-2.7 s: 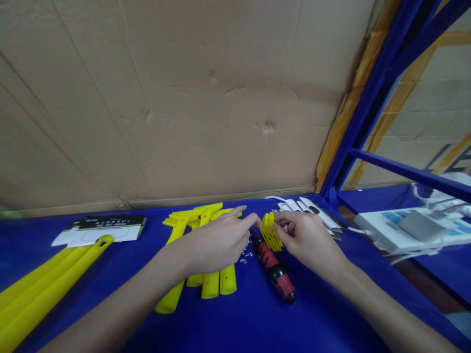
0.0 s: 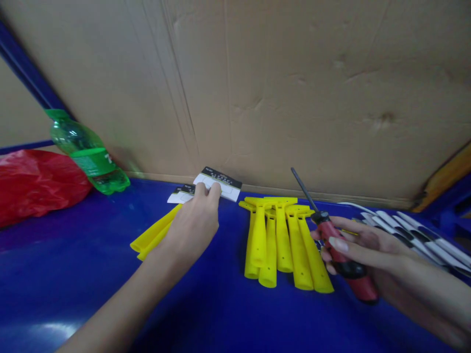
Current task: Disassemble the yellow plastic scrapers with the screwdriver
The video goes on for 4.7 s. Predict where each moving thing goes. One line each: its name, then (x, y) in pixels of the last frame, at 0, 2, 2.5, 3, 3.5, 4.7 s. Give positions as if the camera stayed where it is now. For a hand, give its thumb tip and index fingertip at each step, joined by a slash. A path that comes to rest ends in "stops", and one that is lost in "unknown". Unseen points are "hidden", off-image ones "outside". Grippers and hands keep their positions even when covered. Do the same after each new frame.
red and black screwdriver: (337, 248) outside outside outside outside outside
yellow plastic scraper: hidden outside outside outside outside (414, 221)
black and white cardboard sleeve: (219, 183) (366, 199) (459, 218) outside outside hidden
left hand: (211, 200)/(219, 199) (362, 218)/(359, 190) outside/(448, 219) outside/(469, 239) outside (377, 221)/(369, 206)
right hand: (322, 236)/(310, 218) outside outside outside outside outside

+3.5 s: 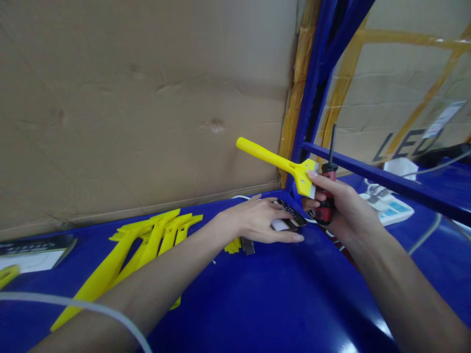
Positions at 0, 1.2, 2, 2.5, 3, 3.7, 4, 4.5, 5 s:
red and black screwdriver: (327, 184) (260, 209) (214, 225) (244, 218) (254, 216) (248, 220) (248, 221) (249, 222) (229, 239)
yellow plastic scraper: (280, 163) (221, 216) (139, 247) (148, 248) (124, 307) (125, 302) (128, 301) (120, 309) (120, 333)
black and white cardboard sleeve: (288, 217) hidden hidden (276, 226) stops
left hand: (304, 244)/(300, 224) (200, 224)/(205, 209) (140, 251)/(157, 237) (156, 252)/(173, 220) (170, 247)/(180, 237) (173, 242)/(162, 274) (173, 241)/(162, 274) (171, 243)/(161, 269) (155, 256)/(152, 295)
right hand: (302, 172)/(314, 181) (233, 218)/(264, 227) (207, 223)/(224, 208) (243, 204)/(252, 203) (253, 201)/(263, 199) (249, 207)/(258, 208) (250, 207)/(258, 208) (248, 209)/(259, 212) (223, 217)/(258, 246)

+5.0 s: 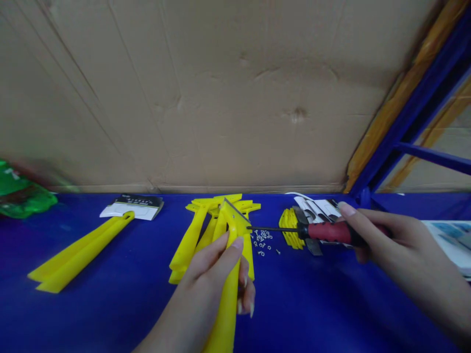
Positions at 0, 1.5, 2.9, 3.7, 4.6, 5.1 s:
red and black screwdriver: (324, 231) (349, 223) (343, 221) (347, 220) (341, 218) (346, 221)
yellow plastic scraper: (230, 284) (254, 287) (250, 286) (252, 283) (244, 276) (246, 282)
left hand: (253, 229)/(243, 262) (276, 238)/(260, 226) (271, 244)/(247, 223) (275, 242)/(258, 227) (267, 240)/(252, 226) (266, 241)/(252, 230)
right hand: (332, 206)/(352, 247) (369, 200)/(353, 201) (368, 195)/(351, 194) (367, 199)/(362, 198) (358, 203)/(357, 190) (371, 202)/(364, 192)

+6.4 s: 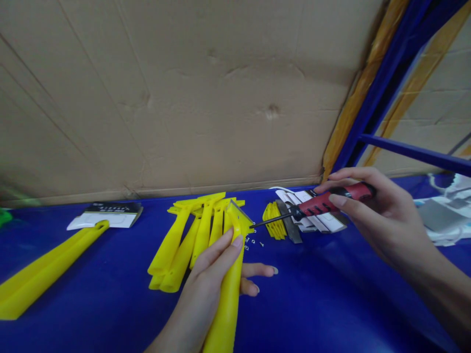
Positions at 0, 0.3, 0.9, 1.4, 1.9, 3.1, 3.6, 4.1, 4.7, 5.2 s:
red and black screwdriver: (315, 207) (315, 208) (335, 194) (323, 196) (324, 198) (315, 207) (316, 207) (312, 209) (312, 209) (317, 207)
yellow plastic scraper: (231, 278) (231, 279) (236, 262) (243, 265) (229, 283) (229, 284) (233, 282) (236, 283) (232, 286) (233, 287)
left hand: (249, 239)/(238, 227) (249, 236)/(237, 224) (258, 242)/(244, 217) (264, 257)/(263, 234) (251, 235)/(227, 215) (246, 232)/(229, 216) (245, 230)/(228, 219) (250, 237)/(233, 225) (244, 241)/(227, 225) (249, 241)/(234, 227)
right hand: (328, 193)/(330, 179) (326, 192)/(328, 188) (347, 174)/(359, 178) (333, 176)/(342, 182) (336, 176)/(346, 183) (331, 187)/(332, 191) (329, 195)/(331, 197) (344, 188)/(332, 179) (333, 196)/(335, 166) (342, 192)/(345, 165)

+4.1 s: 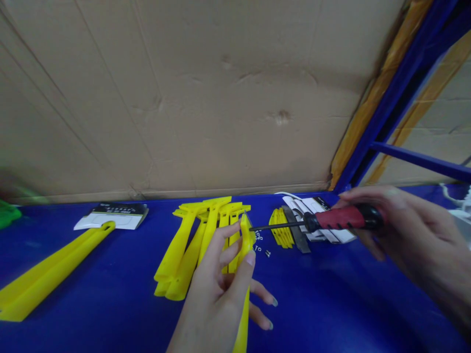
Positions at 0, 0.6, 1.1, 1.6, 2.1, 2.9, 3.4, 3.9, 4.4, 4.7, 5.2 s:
yellow plastic scraper: (245, 296) (240, 299) (242, 300) (242, 296) (238, 294) (239, 301) stops
right hand: (361, 201)/(347, 190) (349, 210)/(350, 177) (359, 206)/(362, 177) (356, 210)/(358, 180) (352, 207)/(346, 182) (356, 208)/(351, 183) (358, 209)/(351, 186) (358, 213)/(364, 190) (359, 210)/(360, 187) (360, 215)/(367, 185) (357, 215)/(360, 189)

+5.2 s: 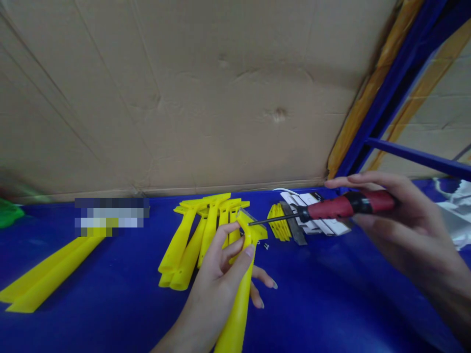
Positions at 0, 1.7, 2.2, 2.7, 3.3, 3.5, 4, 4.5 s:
red and black screwdriver: (324, 210) (328, 207) (325, 211) (326, 206) (341, 194) (344, 193) (338, 187) (319, 206)
yellow plastic scraper: (242, 288) (249, 217) (249, 217) (249, 216) (250, 212) (248, 211) (252, 212) (243, 207)
left hand: (263, 241)/(243, 230) (243, 226)/(259, 221) unknown
right hand: (350, 206)/(353, 182) (344, 188)/(352, 192) (337, 191)/(345, 196) (345, 188)/(356, 192) (359, 183)/(371, 187) (359, 181)/(369, 188) (356, 183)/(358, 184) (323, 202)/(308, 190)

